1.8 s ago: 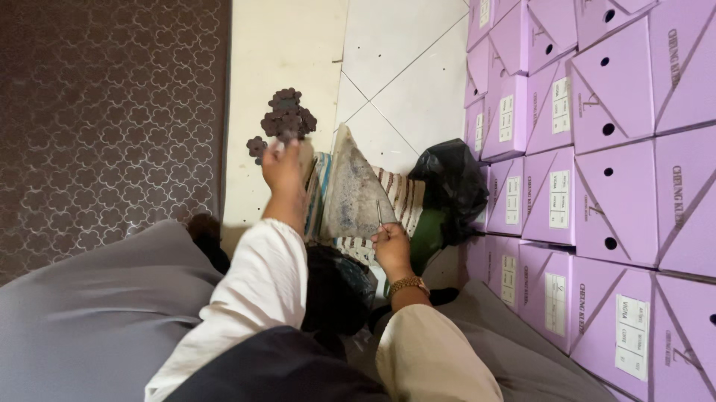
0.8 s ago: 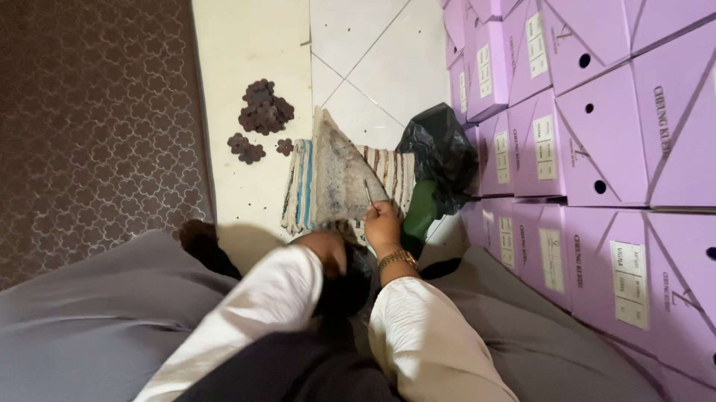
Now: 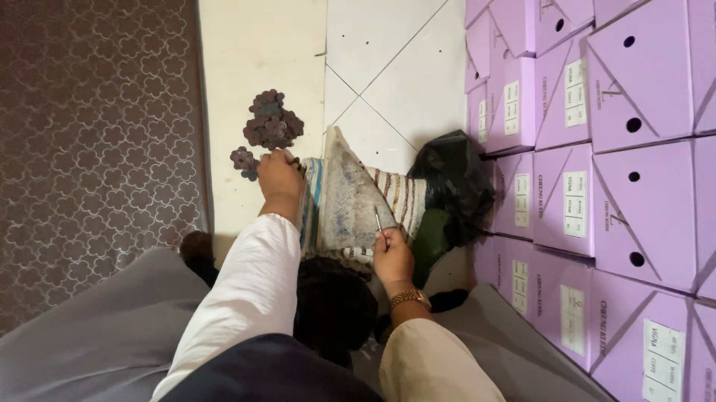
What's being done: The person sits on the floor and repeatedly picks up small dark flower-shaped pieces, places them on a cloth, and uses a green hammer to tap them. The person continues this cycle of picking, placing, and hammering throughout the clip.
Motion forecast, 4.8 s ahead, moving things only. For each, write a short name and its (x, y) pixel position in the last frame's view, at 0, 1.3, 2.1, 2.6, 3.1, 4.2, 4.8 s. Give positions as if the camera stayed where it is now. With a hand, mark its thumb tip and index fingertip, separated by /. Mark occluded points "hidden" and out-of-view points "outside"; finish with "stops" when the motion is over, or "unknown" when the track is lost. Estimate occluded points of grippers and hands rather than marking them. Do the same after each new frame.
thin metal hole punch: (378, 220) (374, 217) (372, 214) (372, 216) (377, 217) (359, 199) (355, 204)
dark flower-shaped piece: (295, 164) hidden hidden (335, 221) (340, 191) (340, 202) (341, 202)
left hand: (295, 162)/(291, 160) (342, 285)/(345, 284) (313, 291)/(319, 278) (336, 222)/(339, 211) (333, 193)/(333, 180) (336, 212)/(332, 193) (342, 212)/(332, 196)
right hand: (377, 234)/(380, 237) (371, 225)/(374, 228) (370, 224)/(374, 226) (371, 224)/(375, 226) (375, 226)/(379, 229) (369, 203)/(368, 197) (360, 207)/(359, 202)

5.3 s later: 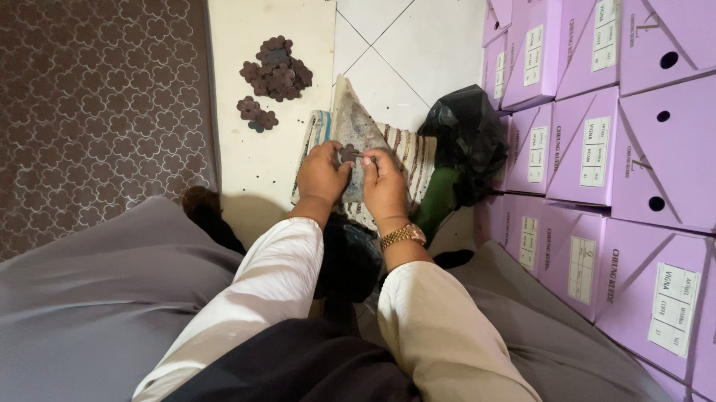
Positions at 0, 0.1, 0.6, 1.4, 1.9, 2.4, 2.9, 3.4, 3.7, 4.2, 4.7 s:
green shoe last used as a hammer: (437, 200) (437, 200) (437, 200) (437, 200) (437, 200) (437, 200) (437, 200) (437, 200) (437, 200) (433, 205) (420, 173)
left hand: (350, 165)/(339, 148) (351, 165)/(339, 148) (337, 163)/(331, 149) (339, 163)/(340, 148) (341, 164)/(339, 149) (322, 151)/(313, 137) (353, 156)/(354, 140) (356, 155)/(357, 148) (359, 151)/(356, 148) stops
right hand: (366, 160)/(365, 155) (365, 160)/(366, 155) (362, 157)/(361, 151) (364, 157)/(363, 151) (364, 156)/(365, 150) (358, 155)/(359, 148) (360, 156)/(359, 148) (377, 163)/(400, 141) (444, 203)/(468, 225) (416, 210)/(434, 211) (398, 186)/(413, 174)

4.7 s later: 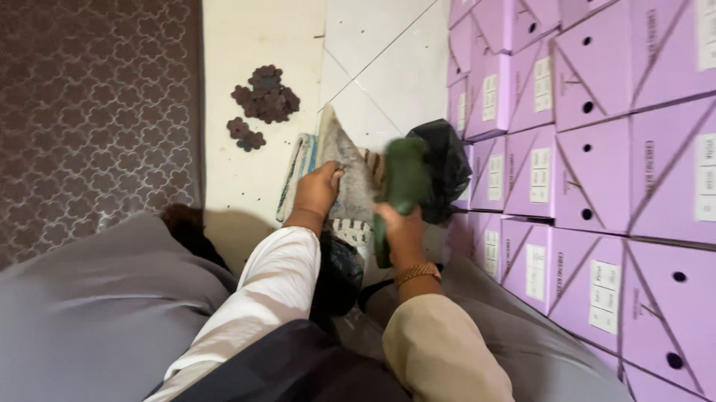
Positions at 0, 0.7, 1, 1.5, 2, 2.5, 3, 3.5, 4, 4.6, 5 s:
green shoe last used as a hammer: (402, 192) (376, 162) (351, 192) (394, 142) (363, 189) (356, 182) (363, 167) (351, 184) (360, 188) (364, 190) (410, 169)
right hand: (379, 205)/(390, 194) (354, 188)/(385, 164) (345, 215)/(370, 187) (359, 184)/(377, 167) (349, 209)/(363, 186) (398, 184)/(335, 179) (379, 177)/(342, 169) (341, 208)/(368, 171) (350, 209)/(379, 176) (347, 210)/(372, 181) (359, 189)/(393, 162)

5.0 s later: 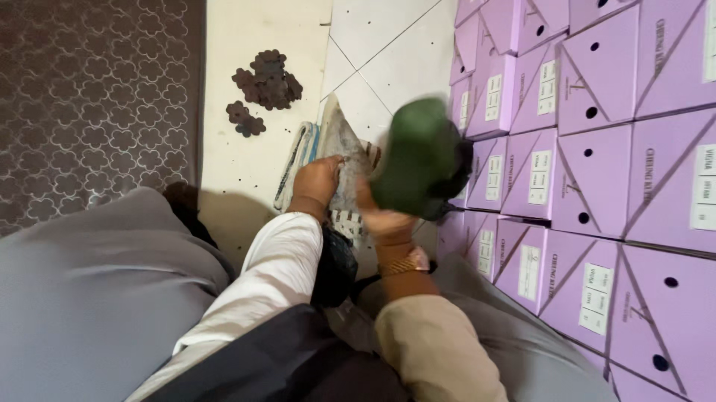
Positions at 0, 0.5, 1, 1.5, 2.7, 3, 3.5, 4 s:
thin metal hole punch: (342, 160) (338, 160) (335, 163) (347, 170) (359, 161) (348, 166) (364, 181) (360, 192)
green shoe last used as a hammer: (414, 162) (398, 188) (412, 206) (415, 201) stops
dark flower-shaped piece: hidden hidden (336, 164) (336, 164) (347, 148) (341, 150) (314, 129) hidden
left hand: (338, 165)/(342, 160) (338, 164)/(337, 156) (333, 171)/(333, 164) (336, 173)/(332, 160) (344, 153)/(343, 145) (338, 151)/(336, 145) (318, 132)/(312, 121) (272, 97)/(263, 95)
right hand: (358, 180)/(396, 154) (378, 193)/(408, 187) (395, 211)/(432, 216) (356, 182)/(355, 173) (362, 164)/(356, 172) (355, 167)/(350, 187) (360, 181)/(347, 190) (352, 195)/(348, 207)

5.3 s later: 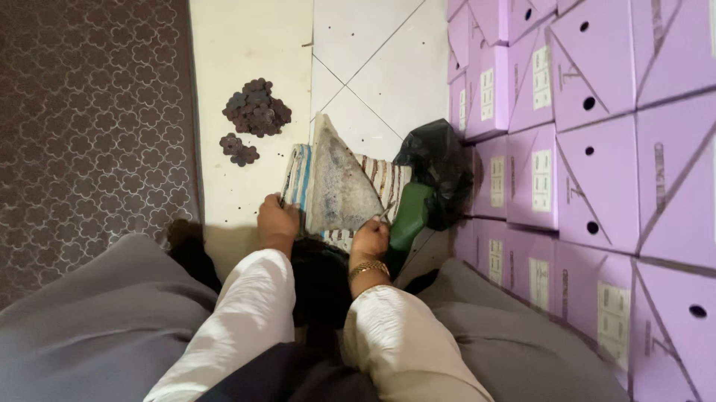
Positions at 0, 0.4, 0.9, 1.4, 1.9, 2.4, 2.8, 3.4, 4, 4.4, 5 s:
thin metal hole punch: (384, 213) (384, 212) (386, 180) (388, 141) (383, 162) (378, 181) (374, 194) stops
left hand: (297, 204)/(278, 196) (297, 206)/(280, 199) (289, 200)/(272, 198) (311, 214)/(288, 208) (300, 214)/(280, 212) (315, 220)/(303, 215) (349, 352)/(344, 331) (345, 363)/(335, 346) (339, 368)/(322, 361) (344, 366)/(331, 359) (347, 343)/(338, 340)
right hand: (377, 209)/(374, 218) (377, 203)/(375, 211) (376, 196)/(373, 199) (378, 152)/(369, 153) (374, 191)/(373, 189) (371, 194)/(374, 193) (364, 195)/(372, 197) (370, 196)/(380, 200) (372, 203)/(377, 209) (370, 208)/(374, 216) (369, 204)/(370, 217)

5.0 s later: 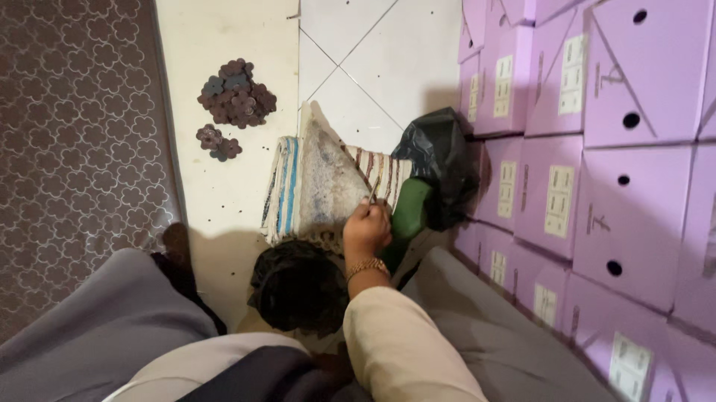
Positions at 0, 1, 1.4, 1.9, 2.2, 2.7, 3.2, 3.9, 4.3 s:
thin metal hole punch: (375, 190) (367, 187) (360, 185) (369, 181) (362, 178) (357, 185) (357, 163) (369, 185) (364, 190)
dark flower-shaped piece: hidden hidden hidden (331, 230) (310, 198) (314, 194) (319, 182) (313, 204) (326, 168)
left hand: (340, 337)/(332, 331) (319, 263)/(322, 256) (323, 267)/(326, 264) (333, 235)/(336, 233) (305, 206)/(307, 184) (311, 198)/(311, 174) (318, 193)/(314, 175) (311, 206)/(308, 197) (323, 169)/(317, 166)
right hand: (364, 197)/(366, 210) (360, 190)/(363, 199) (357, 191)/(363, 195) (368, 184)/(369, 188) (350, 182)/(345, 180) (321, 191)/(334, 185) (325, 188)/(341, 187) (351, 197)/(361, 194) (349, 185)/(358, 175)

